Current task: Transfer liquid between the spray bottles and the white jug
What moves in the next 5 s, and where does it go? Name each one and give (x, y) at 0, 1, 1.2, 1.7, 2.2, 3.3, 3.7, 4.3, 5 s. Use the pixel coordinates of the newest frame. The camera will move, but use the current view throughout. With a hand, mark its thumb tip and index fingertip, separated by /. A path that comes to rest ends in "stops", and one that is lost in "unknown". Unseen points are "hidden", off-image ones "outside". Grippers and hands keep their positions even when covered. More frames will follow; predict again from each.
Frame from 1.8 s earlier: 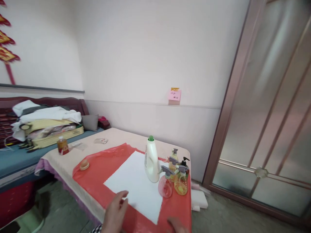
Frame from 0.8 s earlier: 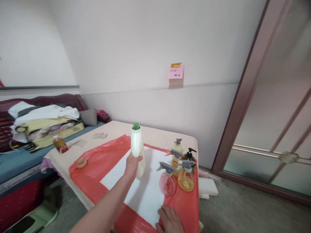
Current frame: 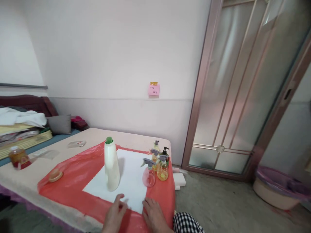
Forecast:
left hand: (124, 202)/(124, 197) (133, 213)/(135, 216) (132, 213)/(135, 216) (133, 215)/(135, 217) (131, 212)/(136, 206) (132, 206)/(131, 187) (133, 202)/(128, 186) (134, 203)/(137, 208) (134, 202)/(137, 210)
right hand: (147, 213)/(142, 205) (164, 216)/(160, 200) (163, 217)/(160, 201) (151, 211)/(147, 205) unknown

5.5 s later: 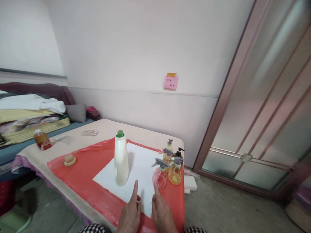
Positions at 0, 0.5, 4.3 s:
left hand: (137, 200)/(133, 183) (136, 199)/(130, 181) (142, 203)/(141, 193)
right hand: (157, 201)/(154, 182) (158, 200)/(158, 179) (157, 186)/(162, 174)

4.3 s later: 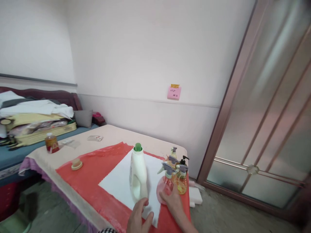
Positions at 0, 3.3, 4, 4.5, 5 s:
pink spray bottle: (165, 189) (156, 222) (155, 218) (162, 212) (161, 178)
small gray trigger spray head: (167, 169) (134, 200) (125, 196) (102, 200) (100, 168)
left hand: (150, 210)/(147, 199) (145, 198)/(145, 195) (136, 194)/(135, 190) (115, 189)/(117, 192) (107, 160)/(107, 163)
right hand: (163, 193)/(168, 182) (163, 214)/(148, 207) (166, 216)/(156, 205) (170, 206)/(158, 200) unknown

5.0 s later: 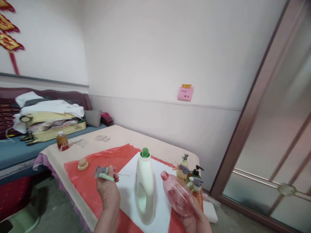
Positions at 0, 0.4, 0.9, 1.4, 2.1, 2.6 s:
pink spray bottle: (171, 193) (170, 170) (166, 156) (160, 149) (148, 139) (164, 154)
small gray trigger spray head: (103, 173) (119, 165) (120, 159) (122, 159) (114, 158) (110, 160)
left hand: (111, 165)/(110, 167) (122, 163)/(120, 163) (123, 159)/(123, 161) (124, 159)/(124, 163) (118, 155)/(117, 159) (117, 154)/(117, 156)

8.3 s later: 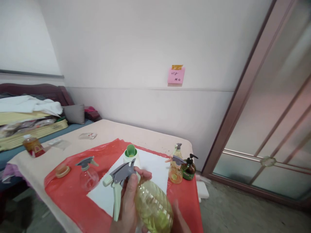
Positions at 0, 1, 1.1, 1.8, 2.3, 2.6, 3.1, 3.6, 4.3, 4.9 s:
ribbed yellow spray bottle: (154, 207) (147, 202) (147, 205) (154, 168) (142, 155) (126, 149) (128, 136) (156, 180) (148, 191) (156, 193)
gray and pale green trigger spray head: (119, 178) (106, 177) (111, 176) (34, 190) (32, 188) (29, 187) (30, 186) (51, 182) (104, 180) (115, 181)
left hand: (132, 173)/(137, 171) (122, 170)/(128, 169) (124, 169)/(130, 169) (52, 173)/(70, 167) (53, 171)/(69, 167) (52, 171)/(68, 167) (53, 171)/(69, 167) (67, 168)/(81, 165) (112, 170)/(125, 164) (130, 174)/(135, 172)
right hand: (172, 203)/(151, 188) (165, 209)/(155, 191) (168, 208)/(154, 192) (160, 171)/(166, 158) (149, 161)/(149, 142) (137, 155)/(134, 138) (129, 133)/(135, 121) (170, 179)/(169, 169) (168, 202)/(163, 181) (174, 197)/(164, 186)

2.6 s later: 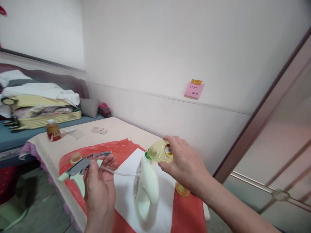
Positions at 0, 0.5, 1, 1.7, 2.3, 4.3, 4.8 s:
ribbed yellow spray bottle: (160, 152) (159, 140) (176, 187) (173, 195) (178, 199) hidden (114, 181)
gray and pale green trigger spray head: (80, 168) (80, 167) (95, 167) (137, 176) (145, 179) hidden (111, 165)
left hand: (93, 158)/(103, 157) (93, 158)/(103, 157) (105, 158)/(113, 157) (144, 168)/(151, 165) (160, 175)/(160, 175) unknown
right hand: (165, 159)/(163, 143) (158, 137)/(162, 127) (191, 189)/(186, 178) (192, 210)/(181, 189) (197, 206)/(181, 194) (205, 191)/(200, 188) (217, 194)/(216, 194)

